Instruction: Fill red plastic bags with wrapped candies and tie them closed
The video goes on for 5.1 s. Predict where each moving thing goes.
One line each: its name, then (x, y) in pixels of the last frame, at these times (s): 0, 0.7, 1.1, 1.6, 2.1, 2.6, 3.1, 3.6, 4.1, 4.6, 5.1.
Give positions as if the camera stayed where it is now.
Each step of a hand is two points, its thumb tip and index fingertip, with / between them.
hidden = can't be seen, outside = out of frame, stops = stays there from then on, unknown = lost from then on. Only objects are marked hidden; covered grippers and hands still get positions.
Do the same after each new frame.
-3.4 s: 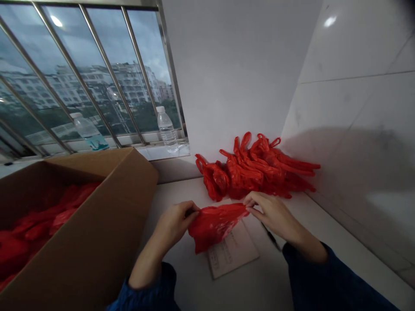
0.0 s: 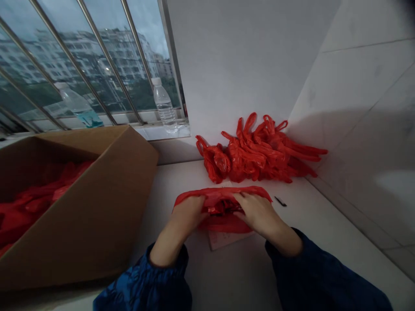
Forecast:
red plastic bag of candies: (223, 211) (223, 214) (223, 213) (223, 211) (223, 216) (229, 220) (229, 220) (229, 220) (229, 220) (225, 213) (225, 215)
red candy with white cartoon print: hidden hidden hidden hidden (226, 196) (226, 192) (228, 194) (227, 195) (225, 205) hidden hidden
left hand: (209, 209)/(210, 205) (212, 214)/(211, 209) (206, 202)/(207, 203) (204, 201)/(207, 197) (223, 197)/(231, 202) (221, 191)/(216, 202) (221, 189)/(218, 195) (222, 192)/(221, 197) (216, 199)/(212, 209) (211, 206)/(212, 200) (219, 199)/(222, 202)
right hand: (237, 212)/(231, 199) (236, 206)/(228, 202) (233, 208)/(226, 204) (227, 204)/(224, 200) (230, 201)/(228, 193) (234, 196)/(231, 188) (238, 191)/(238, 198) (237, 192)/(237, 200) (236, 199)/(234, 205) (244, 204)/(240, 205) (240, 199)/(238, 203)

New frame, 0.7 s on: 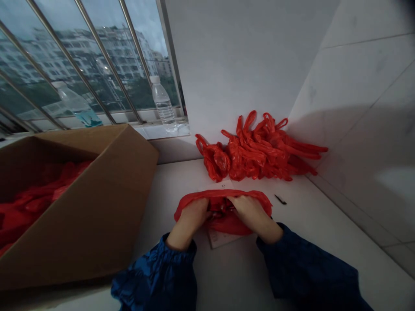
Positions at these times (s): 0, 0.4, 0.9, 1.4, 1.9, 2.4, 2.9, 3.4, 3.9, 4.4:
red plastic bag of candies: (223, 213) (223, 211) (222, 210) (223, 214) (229, 219) (229, 219) (229, 219) (229, 219) (225, 212) (224, 214)
left hand: (212, 212)/(210, 208) (206, 201)/(207, 202) (204, 200)/(207, 196) (222, 196)/(231, 200) (221, 190)/(215, 200) (221, 188)/(218, 194) (222, 191)/(220, 196) (215, 198)/(212, 208) (211, 205)/(212, 199) (219, 198)/(221, 201)
right hand: (236, 204)/(228, 201) (233, 206)/(226, 202) (226, 202)/(224, 199) (229, 200)/(228, 192) (234, 194)/(230, 187) (238, 189)/(238, 196) (236, 191)/(237, 198) (236, 197)/(233, 203) (244, 202)/(240, 203) (239, 198)/(238, 201)

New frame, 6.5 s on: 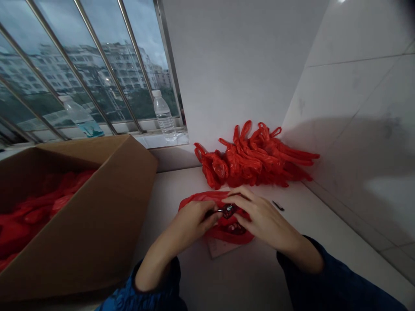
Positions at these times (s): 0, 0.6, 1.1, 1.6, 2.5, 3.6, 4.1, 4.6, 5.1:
black and red wrapped candy: (228, 210) (231, 201) (231, 202) (232, 207) (233, 204) (228, 200) (233, 193) (232, 195) (232, 199)
right hand: (240, 213)/(222, 203) (241, 190)/(239, 198) (240, 193)/(237, 198) (235, 197)/(234, 200) (236, 191)/(238, 200) (236, 193)/(232, 195) (240, 185)/(245, 197) (241, 186)/(248, 200) (240, 186)/(247, 200)

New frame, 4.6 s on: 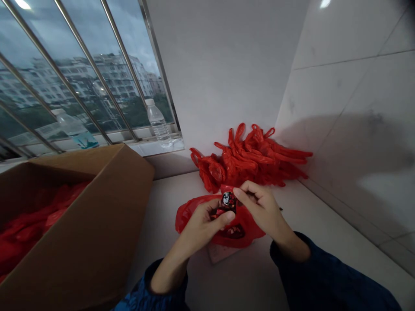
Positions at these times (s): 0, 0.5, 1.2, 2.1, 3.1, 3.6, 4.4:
black and red wrapped candy: (228, 200) (227, 203) (237, 204) (238, 207) (227, 203) (225, 204) (230, 209)
left hand: (236, 212)/(234, 213) (237, 216)/(234, 221) (232, 215)/(236, 232) (235, 219)/(237, 234) (237, 217)/(237, 230) (236, 219)/(235, 232) (202, 199)/(202, 202)
right hand: (235, 190)/(244, 204) (235, 190)/(242, 204) (235, 192)/(241, 202) (232, 193)/(241, 205) (234, 193)/(241, 208) (231, 196)/(236, 210) (231, 205)/(239, 210)

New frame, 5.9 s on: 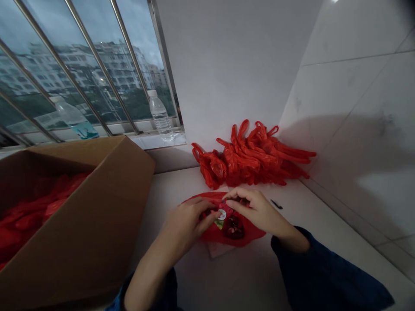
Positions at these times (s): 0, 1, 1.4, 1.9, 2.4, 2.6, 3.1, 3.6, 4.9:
pink and white wrapped candy: (222, 215) (229, 220) (225, 218) stops
red candy with gold lettering: (212, 214) (212, 214) (211, 211) (221, 203) (222, 187) (222, 191) (225, 194) (226, 195) (226, 200)
left hand: (218, 212)/(219, 211) (209, 212)/(210, 216) (212, 215)/(207, 207) (213, 199)/(223, 195) (218, 193)/(217, 185) (222, 199)/(227, 191) (213, 194)/(212, 177) (211, 193)/(211, 177) (220, 202)/(221, 198)
right hand: (228, 203)/(223, 204) (236, 213)/(230, 215) (235, 221)/(232, 219) (230, 199)/(227, 188) (234, 192)/(236, 191) (228, 203)/(230, 202) (235, 193)/(236, 202) (239, 188)/(240, 203) (237, 198)/(232, 199)

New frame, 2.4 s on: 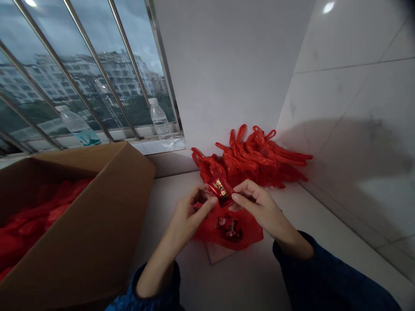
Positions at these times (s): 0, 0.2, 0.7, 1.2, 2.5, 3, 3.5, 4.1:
red candy with gold lettering: (220, 191) (220, 195) (223, 198) (224, 198) (224, 203) (224, 205) (224, 205) (227, 200)
left hand: (216, 197)/(216, 189) (221, 203)/(226, 195) (212, 198)/(211, 181) (210, 197)/(210, 181) (219, 205)/(220, 201) (218, 201)/(218, 207) (220, 200)/(223, 203) (224, 209)/(221, 220)
right hand: (232, 196)/(234, 195) (226, 206)/(228, 206) (233, 197)/(234, 205) (237, 192)/(238, 207) (235, 202)/(230, 203) (235, 198)/(232, 201) (230, 200)/(229, 204) (236, 189)/(235, 200)

